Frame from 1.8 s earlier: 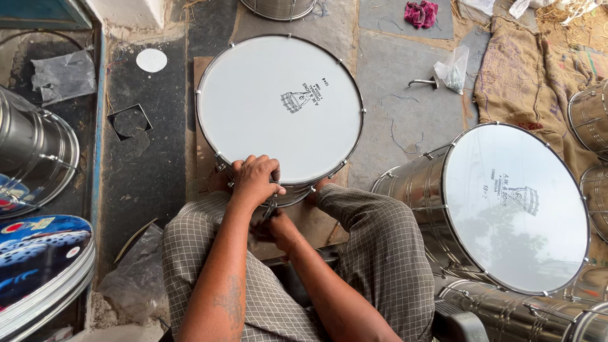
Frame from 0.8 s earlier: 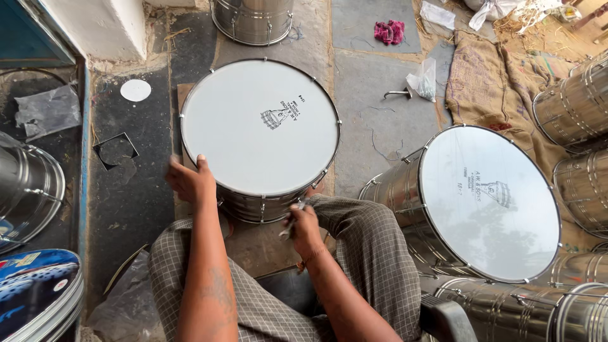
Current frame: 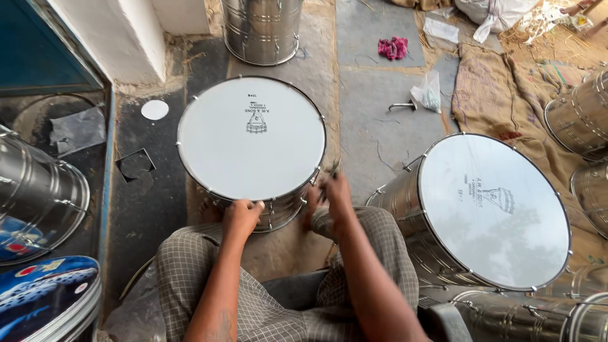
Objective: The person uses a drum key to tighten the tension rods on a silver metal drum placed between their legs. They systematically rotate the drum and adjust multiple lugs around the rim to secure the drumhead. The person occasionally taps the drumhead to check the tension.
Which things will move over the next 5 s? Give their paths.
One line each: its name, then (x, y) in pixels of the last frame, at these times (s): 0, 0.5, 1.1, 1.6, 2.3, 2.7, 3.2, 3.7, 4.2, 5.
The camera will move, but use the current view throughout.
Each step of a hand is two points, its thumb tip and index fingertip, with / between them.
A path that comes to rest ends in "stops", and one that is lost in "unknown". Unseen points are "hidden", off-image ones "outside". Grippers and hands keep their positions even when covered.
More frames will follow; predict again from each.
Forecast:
silver metal drum with white head: (252, 144) (249, 139) (251, 136) (250, 139) (249, 140) (250, 138) (245, 136) (266, 148) (249, 135) (250, 135)
metal drum key wrench: (331, 179) (266, 232) (287, 213) (269, 222) (266, 232) (275, 222) (266, 219) (267, 215) (268, 231) (278, 217)
left hand: (262, 204)/(256, 213) (280, 199)/(268, 193) (280, 198)/(269, 192) (281, 199)/(269, 193) (280, 200)/(269, 193) (280, 199)/(268, 193) (278, 199)/(266, 192) (276, 204)/(263, 199) (280, 199)/(268, 193) (280, 197)/(269, 190)
right hand: (325, 180)/(323, 176) (262, 234)/(260, 234) (290, 227)/(290, 220) (251, 221)/(252, 218) (264, 234)/(261, 231) (273, 218)/(272, 221) (252, 224)/(248, 225) (261, 218)/(259, 223) (264, 230)/(260, 230) (278, 216)/(275, 223)

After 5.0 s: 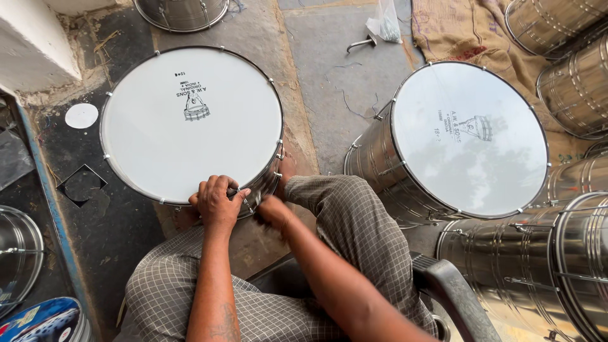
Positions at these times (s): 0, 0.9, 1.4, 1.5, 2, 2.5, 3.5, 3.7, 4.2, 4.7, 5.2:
metal drum key wrench: (256, 206) (246, 211) (249, 218) (243, 217) (244, 209) (249, 205) (292, 160) (268, 198) (266, 196) (264, 194) (252, 203)
left hand: (249, 190)/(234, 186) (249, 192)/(235, 189) (249, 191)/(233, 188) (249, 192)/(233, 189) (249, 192)/(234, 189) (247, 194)/(232, 191) (223, 187)/(215, 193) (246, 196)/(207, 164) (253, 189)/(236, 184) stops
right hand: (255, 205)/(254, 212) (242, 215)/(244, 220) (244, 226)/(242, 226) (234, 227)/(233, 226) (230, 214)/(230, 213) (261, 205)/(261, 204) (289, 157)/(289, 153) (263, 197)/(262, 196) (235, 209)/(234, 208) (267, 195)/(269, 196) (237, 214)/(243, 209)

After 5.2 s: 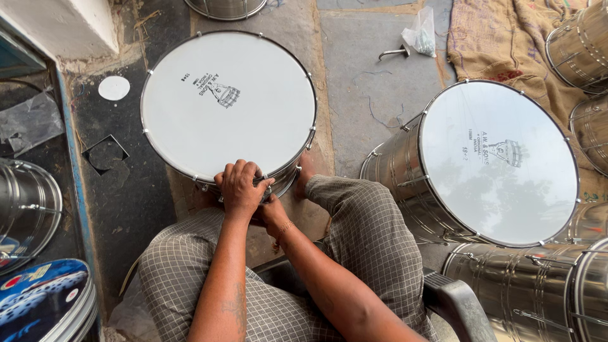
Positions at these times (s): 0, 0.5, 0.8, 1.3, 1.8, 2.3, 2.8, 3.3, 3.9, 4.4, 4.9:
metal drum key wrench: (267, 195) (289, 179) (269, 206) (264, 197) (278, 205) (262, 203) (287, 194) (266, 199) (265, 212) (273, 195) (264, 210)
right hand: (251, 203)/(257, 199) (281, 190)/(279, 193) (267, 210)/(265, 208) (250, 198)/(250, 198) (275, 208)/(272, 208) (247, 202)/(249, 197) (276, 208)/(279, 208) (255, 199)/(254, 198) (262, 215)/(261, 210) (273, 202)/(272, 205) (260, 213)/(260, 210)

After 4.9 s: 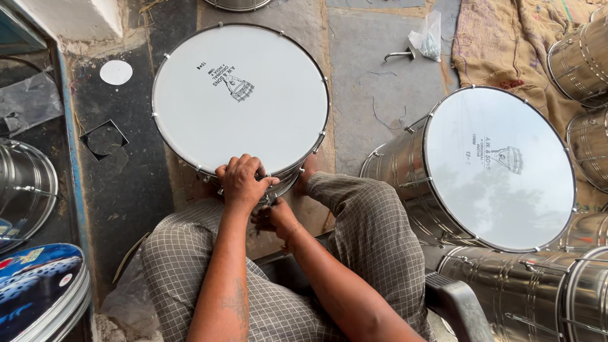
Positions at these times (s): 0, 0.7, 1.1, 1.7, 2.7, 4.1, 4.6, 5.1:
metal drum key wrench: (265, 204) (280, 190) (278, 202) (268, 194) (315, 159) (257, 194) (267, 197) (261, 203)
left hand: (279, 181)/(259, 176) (279, 181)/(261, 176) (280, 179)/(260, 173) (279, 180)/(261, 176) (237, 149)/(235, 156) (269, 182)/(253, 175) stops
right hand: (261, 207)/(261, 204) (280, 195)/(280, 199) (273, 206)/(270, 201) (263, 199)/(262, 203) (305, 152)/(305, 155) (249, 199)/(249, 199) (266, 204)/(265, 200) (256, 209)/(258, 206)

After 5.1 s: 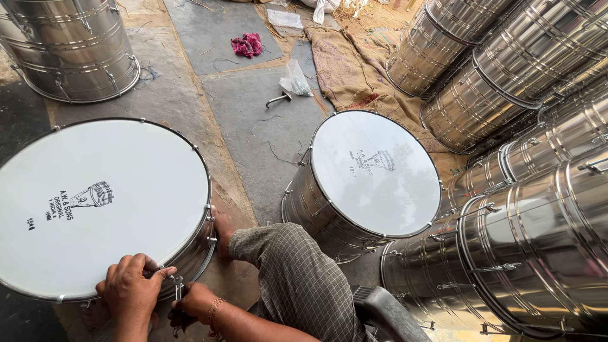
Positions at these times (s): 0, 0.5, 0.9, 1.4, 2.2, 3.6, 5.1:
metal drum key wrench: (178, 293) (182, 291) (174, 300) (173, 290) (184, 279) (187, 292) hidden
left hand: (176, 273)/(153, 276) (177, 265)/(154, 264) (179, 269)/(152, 270) (178, 268)/(154, 270) (179, 273)/(155, 275) (179, 265)/(154, 268) (175, 264)/(157, 262)
right hand: (173, 303)/(175, 298) (169, 308)/(170, 291) (165, 310)/(169, 306) (150, 298)/(154, 290) (197, 286)/(198, 282) (186, 300)/(182, 299) (165, 286)/(160, 289)

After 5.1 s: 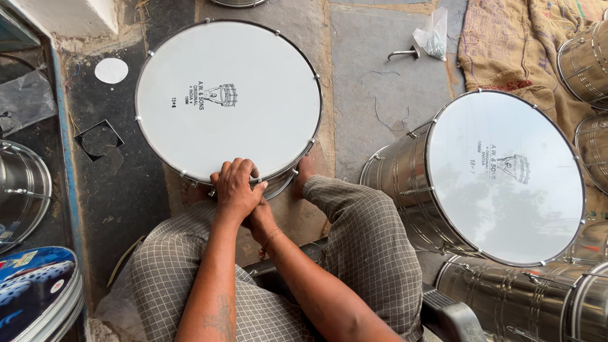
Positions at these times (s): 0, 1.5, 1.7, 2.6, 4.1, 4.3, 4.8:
metal drum key wrench: hidden (257, 206) hidden hidden (261, 205) (295, 172) (329, 152)
left hand: (266, 184)/(254, 176) (263, 185)/(252, 173) (264, 184)/(253, 172) (265, 184)/(254, 173) (172, 148)/(154, 153) (172, 156)/(170, 163) (242, 178)/(230, 188)
right hand: (249, 197)/(243, 198) (244, 211)/(244, 209) (238, 195)/(238, 190) (246, 190)/(237, 185) (270, 196)/(270, 193) (290, 169)/(288, 164) (330, 148)/(331, 143)

